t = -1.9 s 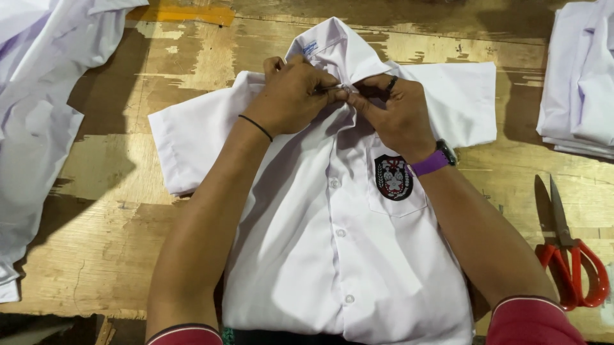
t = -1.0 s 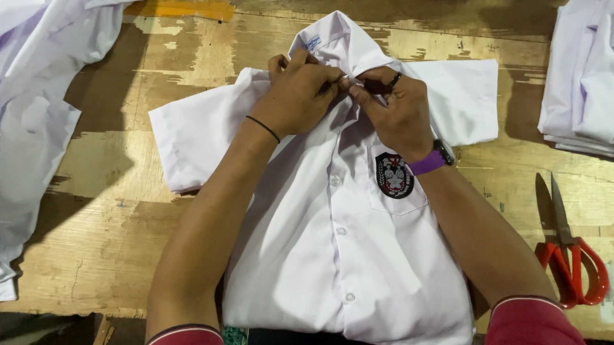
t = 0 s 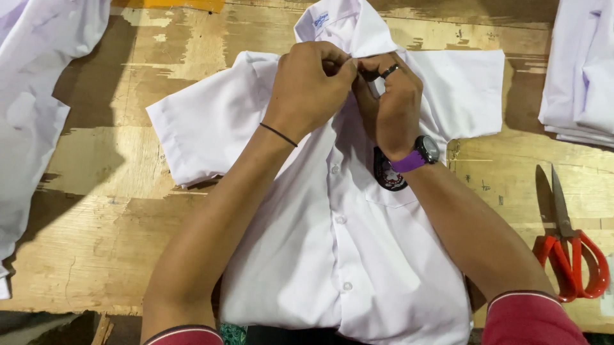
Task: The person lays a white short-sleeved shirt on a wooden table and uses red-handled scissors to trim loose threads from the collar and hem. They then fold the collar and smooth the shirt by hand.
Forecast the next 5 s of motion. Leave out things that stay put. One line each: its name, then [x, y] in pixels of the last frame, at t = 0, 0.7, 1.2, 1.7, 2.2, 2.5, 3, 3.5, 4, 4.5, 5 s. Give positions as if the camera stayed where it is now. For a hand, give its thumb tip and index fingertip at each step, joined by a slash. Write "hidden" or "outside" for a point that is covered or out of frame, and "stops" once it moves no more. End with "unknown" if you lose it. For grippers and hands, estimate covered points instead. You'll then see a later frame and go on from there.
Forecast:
left hand: [352, 64]/[351, 76] [331, 68]/[329, 80] [341, 69]/[339, 80] [337, 67]/[334, 76] [335, 67]/[340, 69] [334, 69]/[341, 70] [344, 69]/[344, 81] [346, 72]/[340, 76] [330, 68]/[338, 78] [337, 70]/[341, 81] [339, 70]/[339, 82]
right hand: [353, 68]/[353, 68] [350, 71]/[348, 69] [353, 69]/[372, 97] [350, 69]/[355, 86] [345, 74]/[346, 74] [347, 72]/[354, 94] [347, 74]/[351, 84] [348, 79]/[352, 75] [344, 76]/[347, 71] stops

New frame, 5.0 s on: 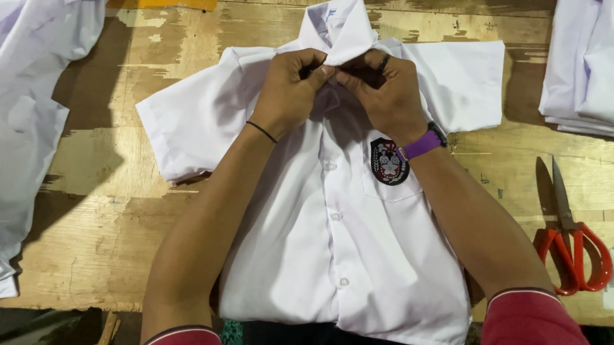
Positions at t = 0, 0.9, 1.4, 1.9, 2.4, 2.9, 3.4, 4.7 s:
left hand: [333, 67]/[333, 79] [334, 72]/[334, 70] [326, 75]/[331, 81] [332, 77]/[333, 70] [337, 65]/[338, 79] [329, 70]/[329, 73] [304, 70]/[336, 47] [380, 255]/[392, 211]
right hand: [336, 76]/[341, 69] [338, 72]/[345, 65] [337, 82]/[352, 92] [341, 86]/[364, 94] [344, 79]/[349, 83] [341, 79]/[354, 85] [346, 65]/[360, 78] [322, 42]/[334, 50]

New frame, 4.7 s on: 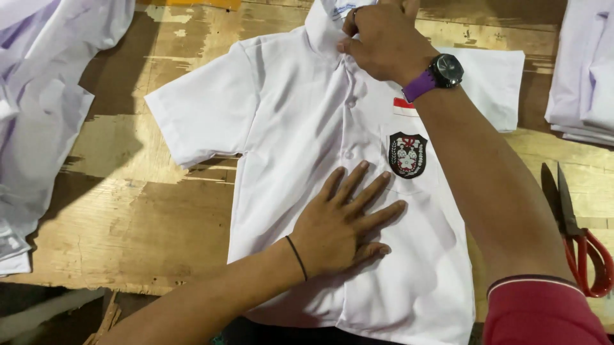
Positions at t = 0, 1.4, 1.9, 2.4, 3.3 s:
left hand: [390, 247]/[404, 205] [332, 40]/[347, 29] [335, 42]/[335, 35] [344, 58]/[343, 48] [321, 71]/[336, 56]
right hand: [340, 43]/[351, 52] [359, 51]/[346, 52] [349, 49]/[348, 42] [361, 46]/[355, 44] [355, 46]/[352, 43]

